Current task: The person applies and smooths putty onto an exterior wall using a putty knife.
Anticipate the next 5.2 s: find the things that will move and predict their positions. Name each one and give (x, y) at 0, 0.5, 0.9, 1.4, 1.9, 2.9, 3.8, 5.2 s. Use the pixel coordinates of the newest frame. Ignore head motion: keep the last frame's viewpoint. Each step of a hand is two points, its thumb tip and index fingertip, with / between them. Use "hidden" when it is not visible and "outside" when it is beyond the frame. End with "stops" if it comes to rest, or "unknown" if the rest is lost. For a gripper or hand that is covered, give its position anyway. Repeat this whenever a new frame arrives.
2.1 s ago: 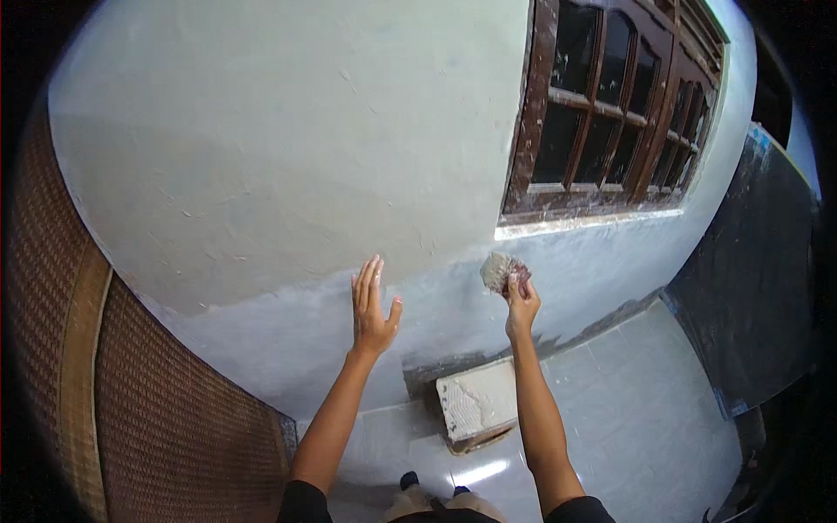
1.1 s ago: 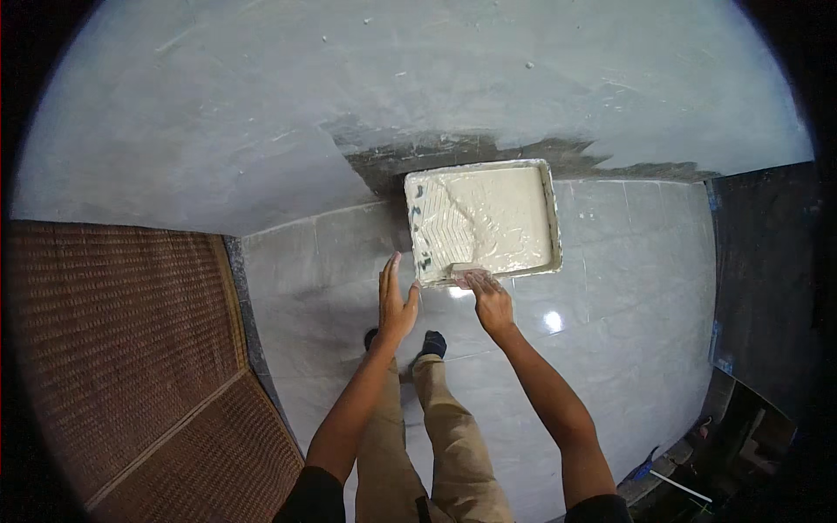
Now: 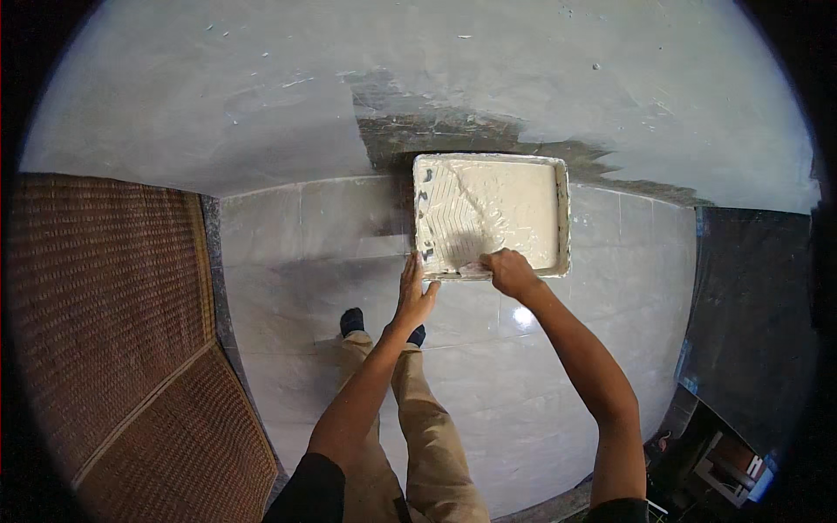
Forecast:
red putty scraper: (476, 268) (469, 254) (475, 262) (494, 250) (521, 231) hidden hidden hidden
right hand: (496, 269)/(485, 261) (480, 250)/(474, 245) (486, 259)/(478, 253) (506, 246)/(496, 241) (537, 239)/(523, 220) unknown

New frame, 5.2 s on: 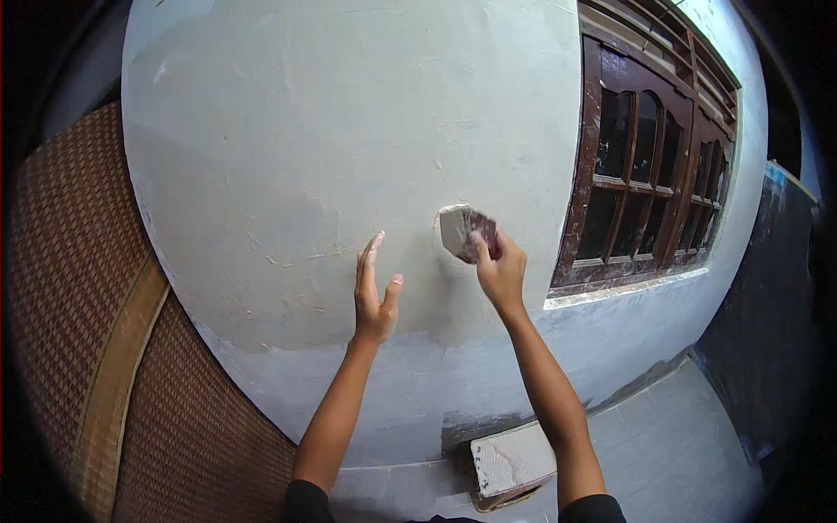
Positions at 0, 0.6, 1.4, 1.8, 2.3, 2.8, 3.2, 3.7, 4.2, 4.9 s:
red putty scraper: (467, 233) (503, 211) (526, 212) (526, 216) (477, 222) (478, 224) (494, 226) (526, 231) (454, 248) (510, 254)
right hand: (477, 240)/(479, 239) (512, 206)/(513, 204) (532, 206)/(530, 200) (527, 216)/(528, 210) (489, 219)/(487, 218) (488, 223)/(494, 220) (503, 224)/(507, 221) (522, 229)/(521, 226) (473, 244)/(474, 239) (512, 255)/(515, 246)

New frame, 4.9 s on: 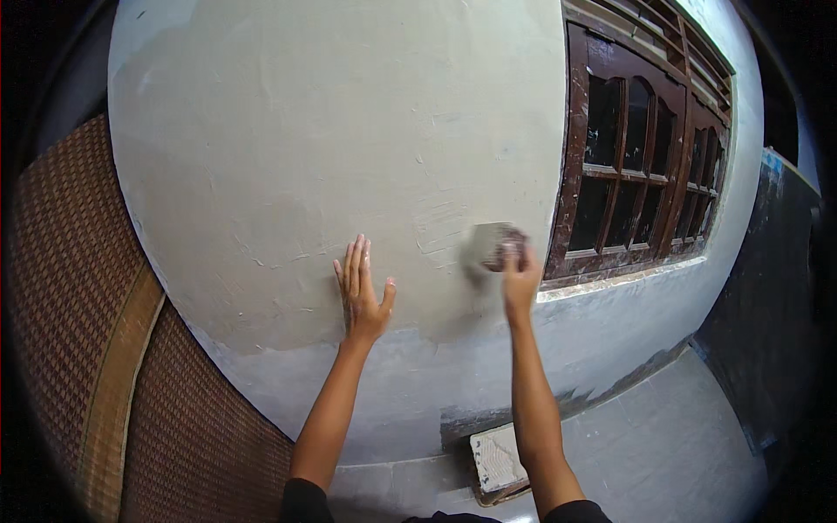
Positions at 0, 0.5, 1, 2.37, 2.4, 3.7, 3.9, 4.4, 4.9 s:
red putty scraper: (498, 247) (443, 247) (526, 237) (505, 239) (516, 239) (455, 259) (538, 247) (477, 226) (462, 225)
right hand: (500, 248)/(503, 239) (468, 241)/(473, 235) (522, 236)/(521, 230) (499, 239)/(502, 235) (512, 238)/(515, 232) (485, 250)/(488, 245) (534, 245)/(532, 243) (482, 226)/(483, 224) (482, 222)/(483, 220)

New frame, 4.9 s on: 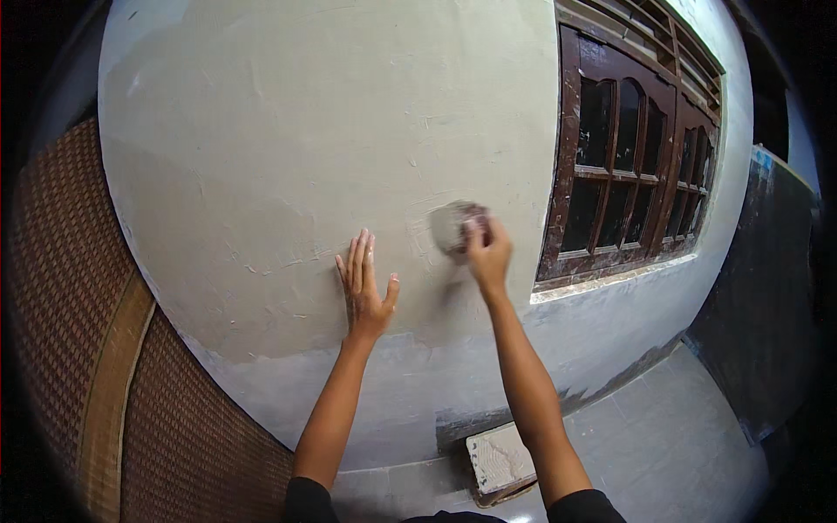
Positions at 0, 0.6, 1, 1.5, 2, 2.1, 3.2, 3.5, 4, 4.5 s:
red putty scraper: (459, 228) (476, 226) (473, 231) (464, 231) (514, 247) (527, 255) (542, 384) (544, 408) (526, 441) (521, 457)
left hand: (393, 277)/(372, 238) (394, 277)/(372, 238) (392, 278)/(370, 239) (403, 278)/(381, 238) (420, 293)/(401, 254) (425, 300)/(406, 261) (482, 402)/(474, 377) (496, 421)/(488, 401) (496, 463)/(486, 450) (507, 480)/(485, 465)
right hand: (480, 224)/(480, 223) (486, 226)/(486, 222) (485, 230)/(485, 225) (482, 230)/(486, 224) (518, 247)/(520, 244) (533, 255)/(533, 253) (551, 385)/(550, 381) (551, 409)/(550, 405) (533, 441)/(532, 437) (532, 455)/(524, 452)

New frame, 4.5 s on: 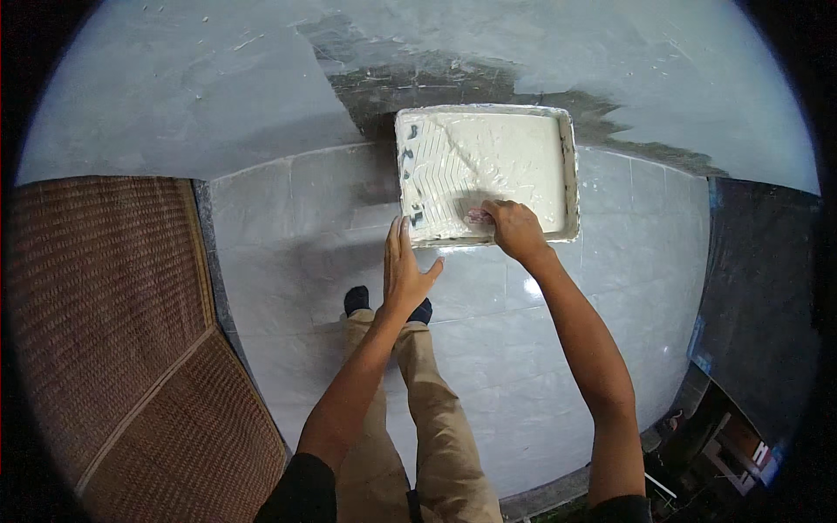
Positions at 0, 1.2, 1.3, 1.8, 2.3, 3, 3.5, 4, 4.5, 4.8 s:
red putty scraper: (479, 217) (500, 217) (508, 213) (521, 191) (578, 82) hidden hidden hidden hidden hidden
left hand: (438, 259)/(404, 217) (436, 265)/(404, 222) (438, 266)/(406, 223) (442, 227)/(416, 177) unknown
right hand: (498, 222)/(486, 208) (504, 205)/(496, 202) (508, 208)/(505, 202) (536, 187)/(520, 176) (615, 102)/(572, 48) unknown

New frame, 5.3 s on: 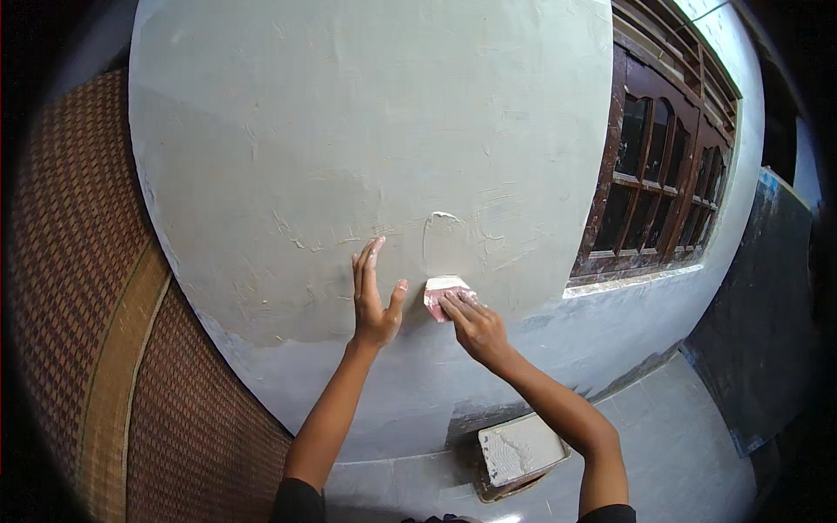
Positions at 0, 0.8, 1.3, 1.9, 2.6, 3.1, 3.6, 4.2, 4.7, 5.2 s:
red putty scraper: (447, 297) (477, 222) (456, 223) (530, 216) (450, 227) (485, 229) (538, 229) (536, 217) (497, 230) (439, 262)
right hand: (457, 311)/(446, 296) (482, 224)/(484, 217) (479, 222)/(482, 218) (536, 218)/(537, 214) (461, 224)/(467, 221) (494, 226)/(502, 219) (544, 231)/(544, 227) (543, 216)/(541, 207) (507, 230)/(509, 224) (448, 263)/(452, 249)

